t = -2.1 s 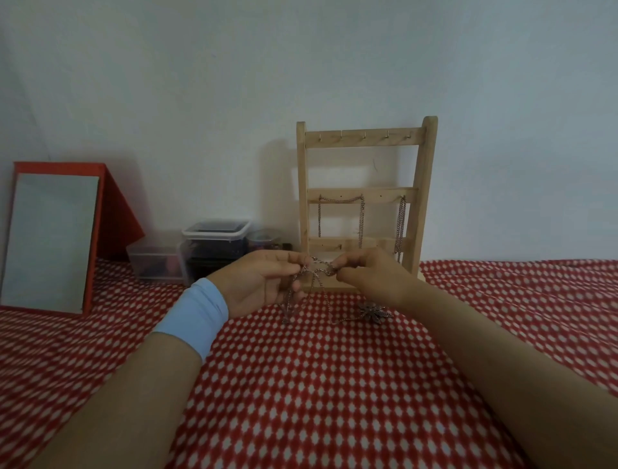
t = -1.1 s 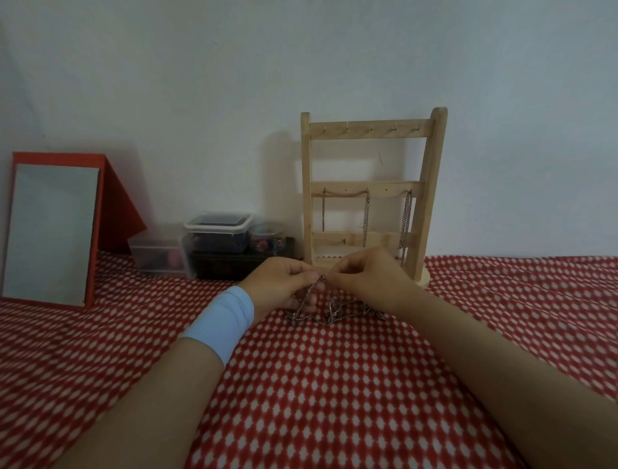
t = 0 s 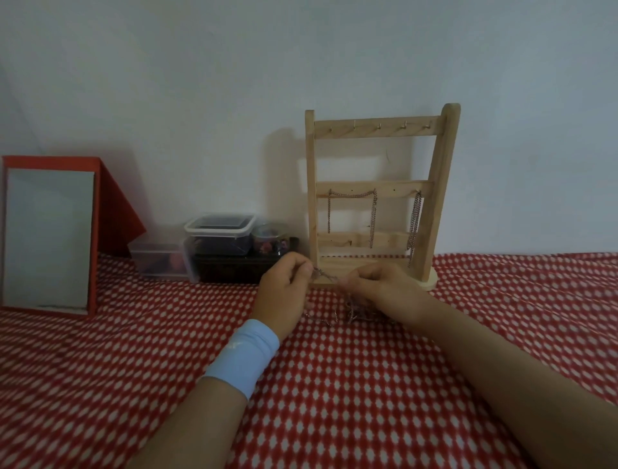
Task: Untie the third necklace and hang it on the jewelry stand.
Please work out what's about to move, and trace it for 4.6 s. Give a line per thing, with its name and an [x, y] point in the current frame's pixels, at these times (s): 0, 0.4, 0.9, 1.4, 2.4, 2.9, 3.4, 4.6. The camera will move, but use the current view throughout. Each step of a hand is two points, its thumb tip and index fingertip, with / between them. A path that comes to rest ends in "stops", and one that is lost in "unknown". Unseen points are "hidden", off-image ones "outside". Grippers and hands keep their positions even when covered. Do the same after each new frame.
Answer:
tangled silver chain necklaces with pendants: [340, 304] [328, 317] [337, 317] [341, 314] [338, 309] [323, 307] stops
left hand: [306, 264]/[315, 276] [274, 309]/[267, 322] [334, 301]/[335, 293] [299, 278]/[306, 295] [334, 291]/[331, 306] [322, 274]/[335, 289] [317, 295]/[323, 296] [323, 280]/[329, 277]
right hand: [337, 278]/[336, 296] [363, 291]/[344, 294] [361, 310]/[352, 300] [368, 286]/[357, 293] [337, 294]/[340, 303] [340, 289]/[322, 279] [345, 280]/[341, 293] [338, 283]/[337, 289]

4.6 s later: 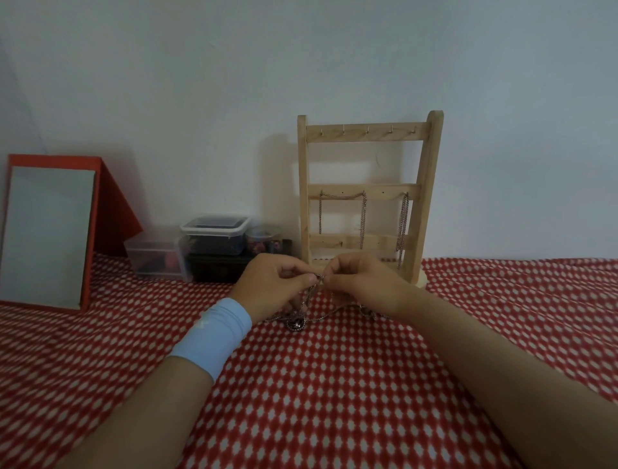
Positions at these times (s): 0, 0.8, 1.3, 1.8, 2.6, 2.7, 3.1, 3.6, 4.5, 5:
tangled silver chain necklaces with pendants: [311, 305] [311, 306] [307, 308] [306, 307] [306, 309] [307, 309] [311, 307] [334, 299] [311, 304] [313, 306]
left hand: [312, 277]/[319, 275] [313, 273]/[316, 274] [314, 275]/[319, 278] [310, 264]/[316, 286] [311, 266]/[312, 296] [311, 264]/[317, 292] [309, 269]/[317, 280] [311, 265]/[314, 288] [308, 267]/[312, 271] [310, 269]/[314, 279]
right hand: [327, 280]/[325, 286] [325, 268]/[322, 276] [317, 280]/[316, 273] [318, 274]/[313, 281] [317, 279]/[315, 284] [322, 275]/[316, 284] [323, 268]/[325, 293] [332, 241]/[355, 280] [314, 272]/[315, 272] [325, 272]/[327, 294]

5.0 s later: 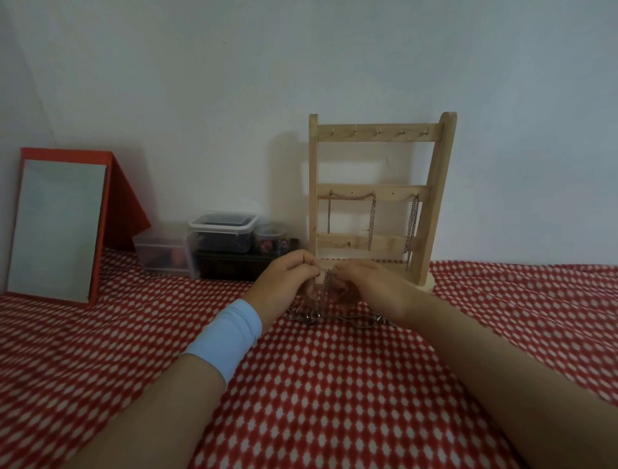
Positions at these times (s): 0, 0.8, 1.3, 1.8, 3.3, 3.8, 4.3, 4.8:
tangled silver chain necklaces with pendants: [321, 306] [324, 307] [321, 303] [325, 305] [328, 308] [326, 308] [334, 309] [346, 295]
left hand: [319, 268]/[323, 278] [320, 270]/[323, 275] [316, 260]/[319, 275] [321, 256]/[325, 265] [324, 277]/[330, 278] [328, 270]/[331, 283] [336, 272]/[340, 286] [297, 254]/[297, 264]
right hand: [334, 272]/[335, 294] [327, 264]/[328, 291] [329, 268]/[319, 269] [324, 263]/[325, 279] [330, 270]/[326, 284] [332, 268]/[322, 282] [336, 276]/[338, 282] [358, 237]/[358, 263]

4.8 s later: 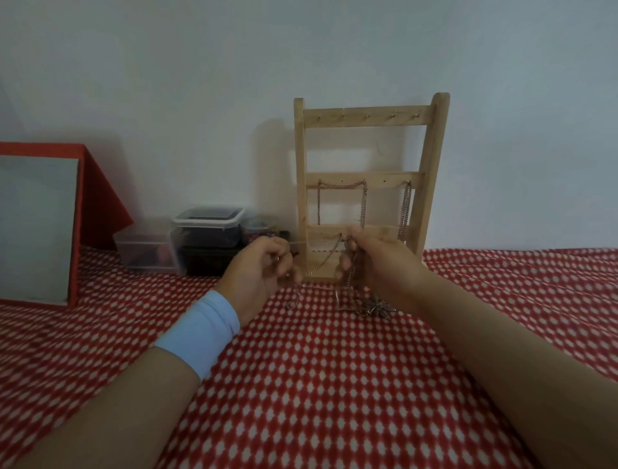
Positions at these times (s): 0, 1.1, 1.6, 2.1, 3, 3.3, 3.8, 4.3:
tangled silver chain necklaces with pendants: [338, 288] [321, 306] [311, 303] [307, 311] [313, 291] [329, 312] [336, 312] [332, 317]
left hand: [286, 247]/[285, 258] [268, 288]/[250, 305] [288, 320]/[297, 309] [231, 333]/[221, 318] [271, 287]/[262, 303] [294, 294]/[302, 285] [325, 304]/[322, 312] [314, 291]/[318, 309]
right hand: [349, 227]/[350, 255] [333, 250]/[330, 245] [342, 305]/[327, 294] [363, 293]/[344, 300] [366, 263]/[335, 271] [350, 302]/[325, 290] [355, 306]/[343, 307] [346, 303]/[338, 308]

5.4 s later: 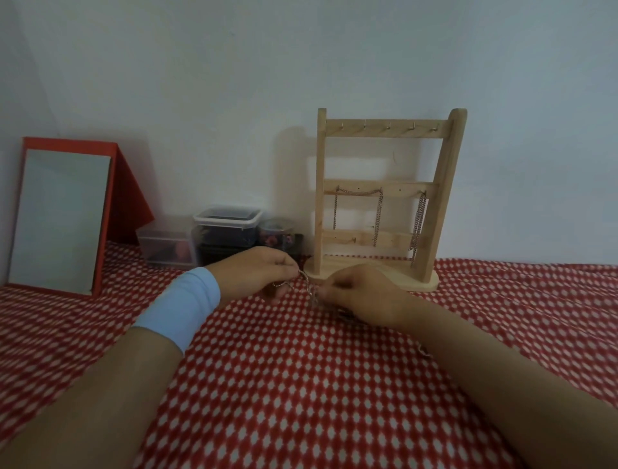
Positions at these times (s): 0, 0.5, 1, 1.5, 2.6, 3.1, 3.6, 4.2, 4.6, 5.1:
tangled silver chain necklaces with pendants: [315, 295] [357, 283] [350, 322] [345, 308] [334, 322] [333, 316] stops
left hand: [296, 268]/[297, 284] [279, 229]/[259, 252] [286, 288]/[289, 278] [316, 251]/[319, 261] [288, 260]/[290, 248] [324, 283]/[330, 282] [319, 280]/[332, 284] [321, 282]/[326, 286] [321, 273]/[328, 277] [321, 270]/[326, 269]
right hand: [318, 287]/[316, 301] [345, 255]/[346, 279] [351, 281]/[326, 250] [332, 283]/[317, 262] [327, 294]/[321, 285] [329, 278]/[324, 275] [329, 275]/[326, 278] [327, 283]/[331, 287] [328, 277]/[332, 280] [327, 267]/[323, 279]

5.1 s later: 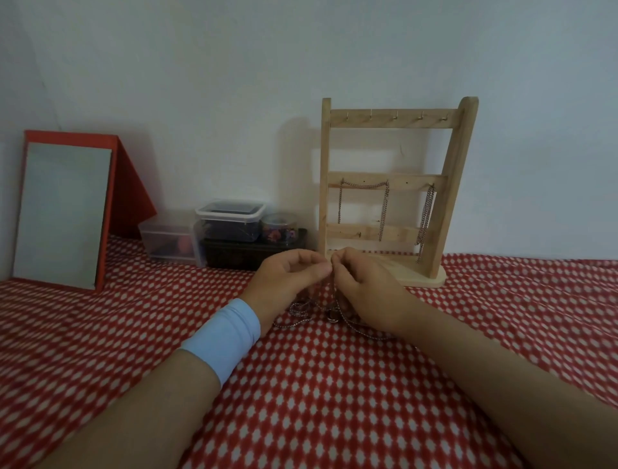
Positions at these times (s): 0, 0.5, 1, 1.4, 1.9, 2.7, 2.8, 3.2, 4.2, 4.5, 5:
tangled silver chain necklaces with pendants: [333, 310] [332, 311] [332, 311] [339, 310] [333, 311] [339, 307] [337, 307] [339, 311] [332, 283] [331, 292] [330, 282]
left hand: [325, 266]/[331, 265] [323, 267]/[332, 266] [323, 271]/[330, 286] [340, 269]/[342, 261] [332, 265]/[337, 264] [332, 261]/[339, 260] [329, 263]/[339, 260] [333, 271]/[342, 285] [281, 251]/[271, 253] [286, 259]/[288, 270] [238, 211]/[280, 236]
right hand: [331, 263]/[327, 274] [330, 267]/[327, 267] [332, 265]/[329, 275] [336, 250]/[333, 270] [332, 255]/[327, 272] [339, 252]/[339, 270] [339, 255]/[338, 270] [336, 255]/[336, 276] [371, 229]/[363, 204] [371, 242]/[383, 241] [384, 215]/[350, 287]

